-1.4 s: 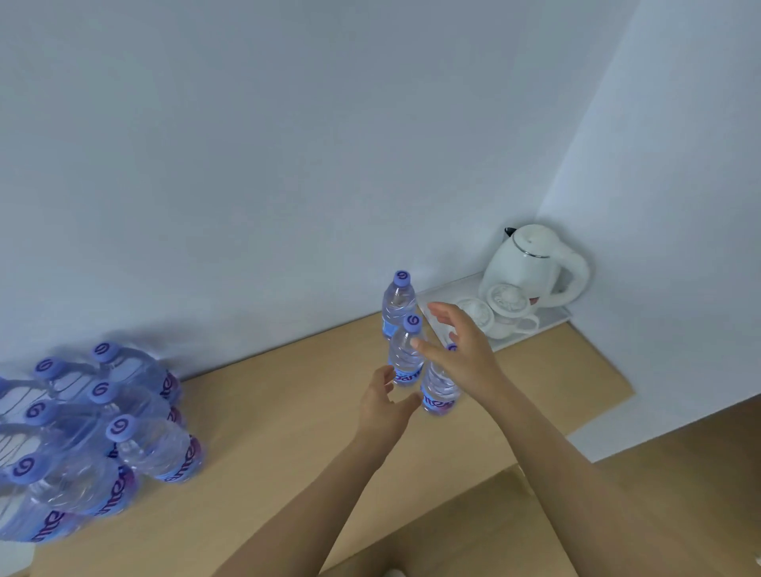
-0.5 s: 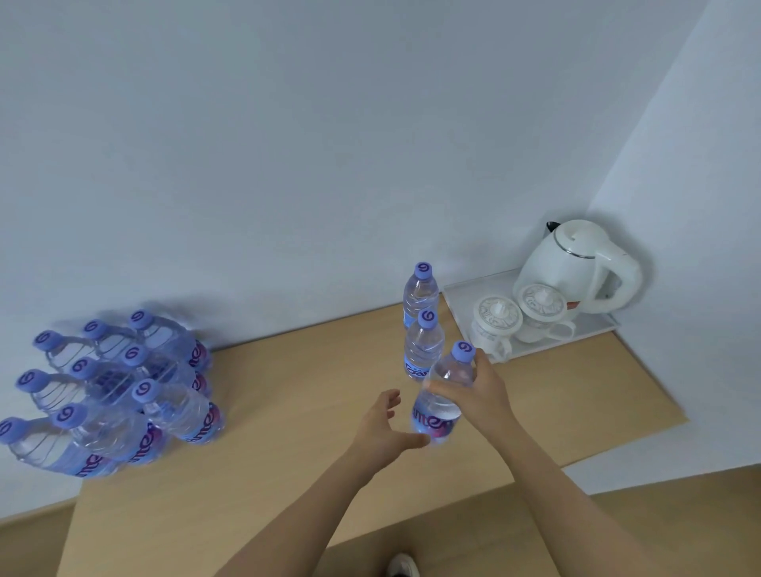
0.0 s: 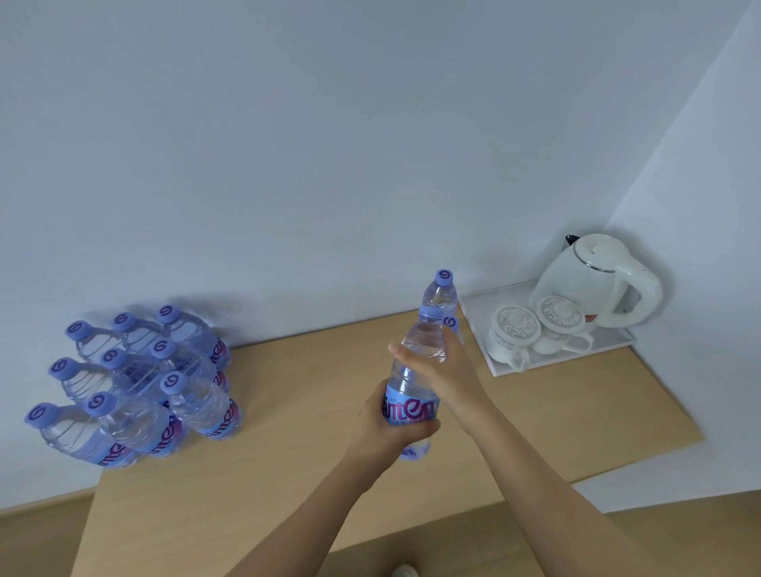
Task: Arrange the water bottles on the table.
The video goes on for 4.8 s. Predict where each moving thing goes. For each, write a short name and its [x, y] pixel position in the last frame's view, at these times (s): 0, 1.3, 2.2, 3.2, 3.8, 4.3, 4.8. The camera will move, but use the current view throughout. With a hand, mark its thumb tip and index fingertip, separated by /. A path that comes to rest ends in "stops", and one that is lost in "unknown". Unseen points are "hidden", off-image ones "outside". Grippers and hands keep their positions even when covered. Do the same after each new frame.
clear water bottle with blue cap: [415, 381] [257, 390] [98, 462] [57, 505] [64, 484] [71, 488] [71, 488]
left hand: [436, 426]/[420, 397] [285, 437]/[270, 409] [121, 517]/[114, 481] [90, 537]/[72, 495] [89, 514]/[75, 472] [93, 549]/[71, 534] [233, 477]/[221, 456]
right hand: [392, 346]/[410, 334] [217, 350]/[244, 338] [49, 438]/[68, 422] outside/[14, 493] [6, 514]/[22, 469] [36, 514]/[65, 446] [226, 437]/[246, 399]

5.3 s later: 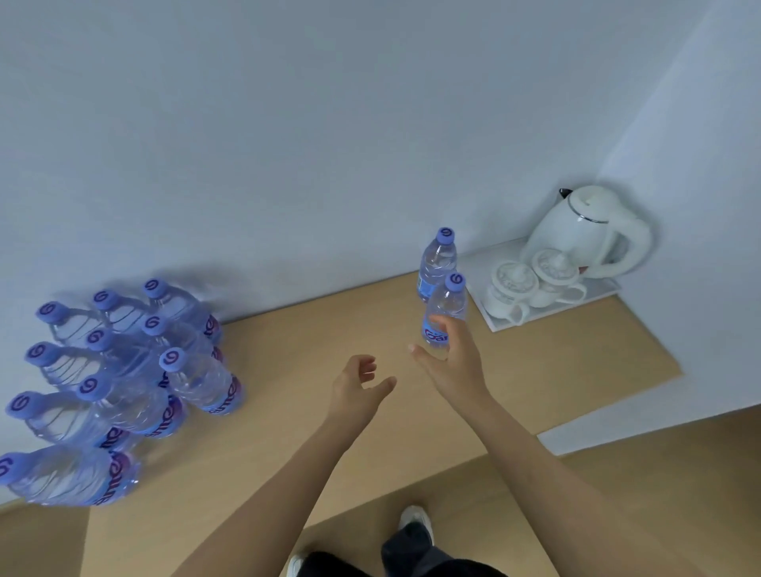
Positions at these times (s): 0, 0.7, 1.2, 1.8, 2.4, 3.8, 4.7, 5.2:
clear water bottle with blue cap: [445, 309] [442, 311] [395, 317] [325, 329] [273, 355] [149, 457] [145, 449] [139, 450]
left hand: [394, 377]/[374, 358] [402, 349]/[381, 336] [408, 366]/[378, 329] [344, 381]/[340, 356] [292, 413]/[287, 386] [177, 487]/[150, 467] [177, 472]/[155, 473] [226, 465]/[204, 469]
right hand: [410, 346]/[427, 320] [427, 309]/[451, 288] [381, 295]/[399, 286] [283, 285]/[299, 285] [221, 323]/[236, 308] [87, 484]/[114, 438] [97, 481]/[119, 419] [189, 438]/[212, 392]

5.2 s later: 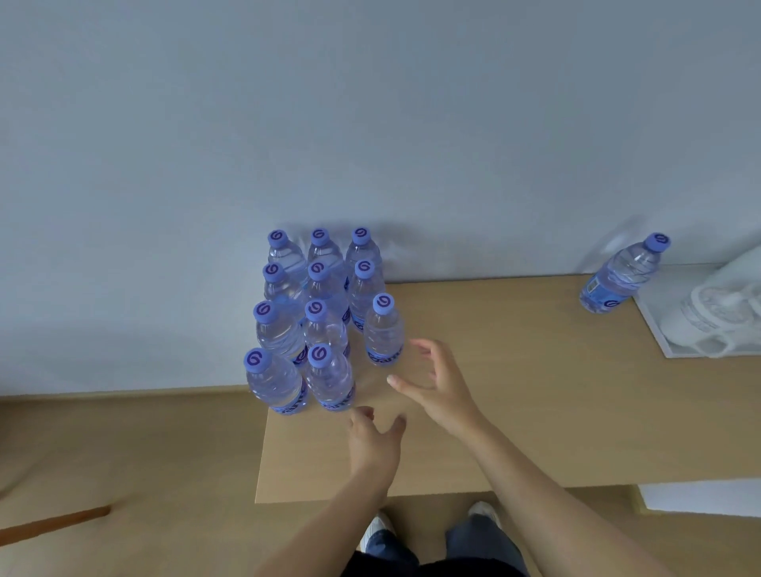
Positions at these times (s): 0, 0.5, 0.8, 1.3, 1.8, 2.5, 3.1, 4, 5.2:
clear water bottle with blue cap: [622, 275] [622, 275] [622, 275] [622, 273] [594, 307] [569, 295] [551, 294] [541, 282] [524, 283]
left hand: [400, 412]/[373, 409] [553, 352]/[519, 344] [606, 317]/[566, 306] [588, 314]/[548, 301] [628, 347]/[575, 313] [630, 348]/[601, 330] [612, 344]/[588, 328] [609, 337]/[576, 311] [584, 341]/[544, 313]
right hand: [389, 378]/[408, 342] [571, 332]/[596, 309] [647, 290]/[672, 271] [630, 268]/[652, 253] [623, 282]/[625, 279] [579, 259]/[584, 244] [553, 254]/[562, 238] [544, 248]/[546, 226] [528, 243]/[538, 229]

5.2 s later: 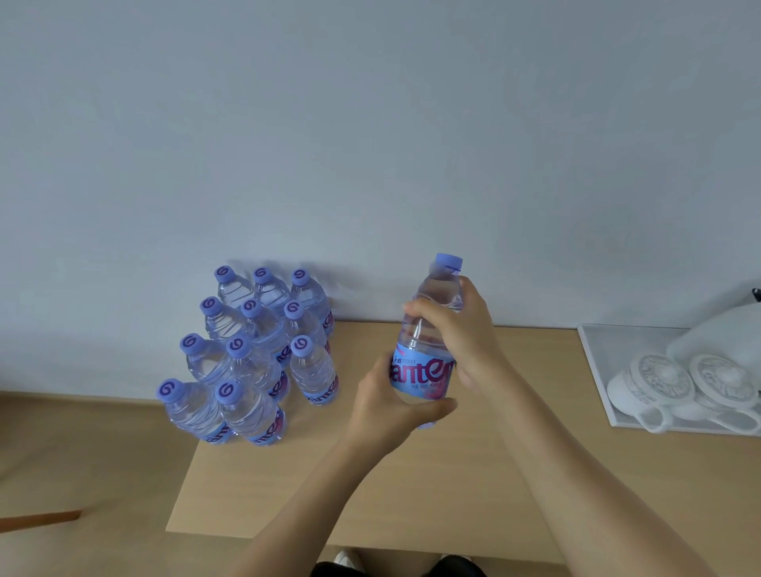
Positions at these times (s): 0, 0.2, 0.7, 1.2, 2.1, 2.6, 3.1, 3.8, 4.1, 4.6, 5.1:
clear water bottle with blue cap: [427, 339] [427, 340] [398, 346] [348, 364] [292, 412] [297, 414] [294, 415] [297, 415] [290, 414] [282, 411] [282, 412]
left hand: [453, 406]/[424, 373] [452, 411]/[428, 375] [430, 408]/[404, 378] [375, 427]/[356, 400] [314, 460]/[299, 423] [316, 445]/[306, 417] [289, 471]/[280, 459] [213, 429]/[186, 395] [213, 429]/[188, 398] [219, 429]/[196, 396] [176, 432]/[177, 407]
right hand: [408, 304]/[424, 290] [405, 311]/[417, 292] [378, 310]/[390, 294] [334, 330]/[340, 320] [281, 418]/[298, 376] [289, 433]/[293, 393] [282, 432]/[317, 386] [299, 445]/[318, 419] [293, 444]/[311, 418] [285, 440]/[303, 414] [322, 425]/[328, 396]

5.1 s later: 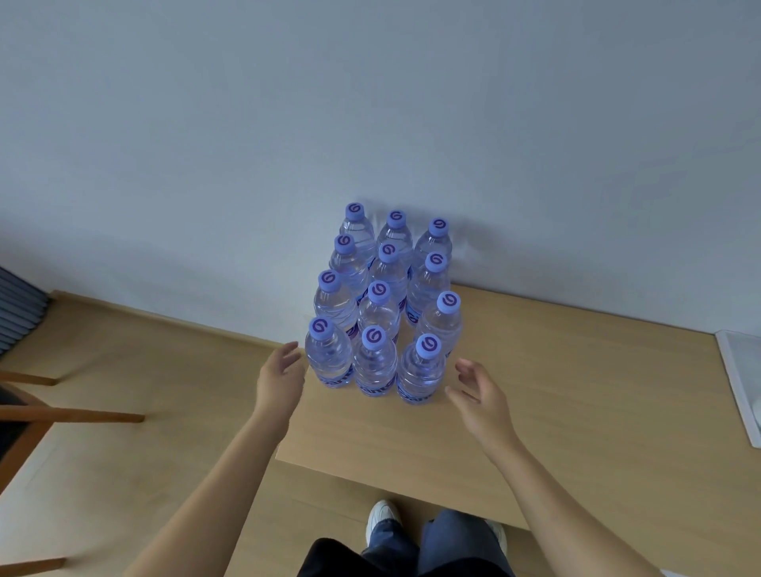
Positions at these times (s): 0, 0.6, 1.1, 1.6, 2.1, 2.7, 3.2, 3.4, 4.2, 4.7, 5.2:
left hand: [298, 367]/[296, 342] [320, 297]/[328, 303] [317, 302]/[327, 300] [312, 315]/[315, 310] [352, 375]/[326, 339] [364, 403]/[340, 392] [385, 380]/[372, 381] [390, 387]/[370, 388] [313, 277]/[318, 278] [331, 267]/[341, 273] [342, 229]/[354, 248]
right hand: [449, 388]/[454, 359] [444, 357]/[446, 327] [441, 358]/[433, 322] [440, 367]/[443, 328] [404, 404]/[417, 372] [406, 400]/[419, 372] [406, 396]/[419, 377] [412, 399]/[419, 376] [441, 314]/[448, 282] [441, 320]/[433, 288] [439, 272]/[445, 254]

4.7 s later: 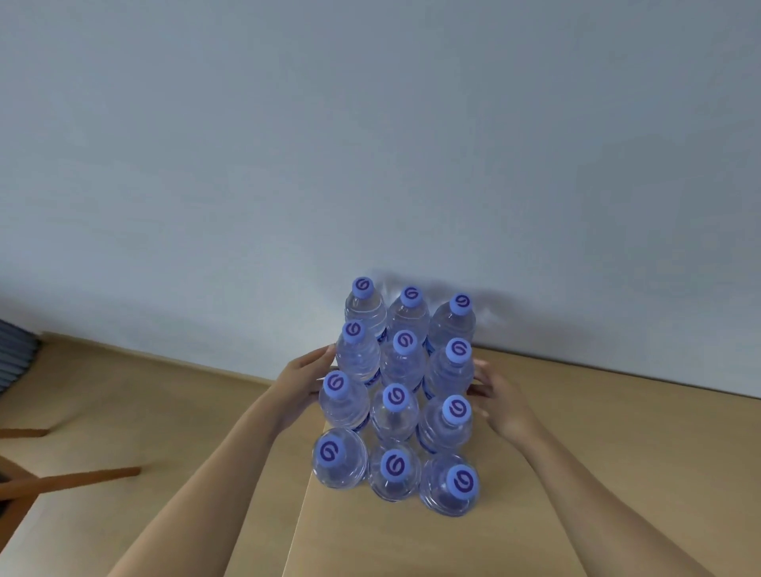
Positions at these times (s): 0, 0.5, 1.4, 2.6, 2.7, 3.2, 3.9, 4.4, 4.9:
left hand: [336, 350]/[347, 351] [347, 304]/[362, 319] [319, 385]/[325, 386] [333, 474]/[337, 426] [336, 479]/[335, 423] [401, 507]/[408, 444] [392, 502]/[418, 447] [444, 522]/[476, 470] [447, 510]/[476, 463]
right hand: [465, 405]/[454, 367] [460, 349]/[465, 324] [479, 415]/[470, 409] [336, 483]/[331, 489] [335, 485]/[331, 491] [386, 517]/[388, 536] [390, 514]/[389, 518] [440, 521]/[444, 514] [444, 514]/[440, 505]

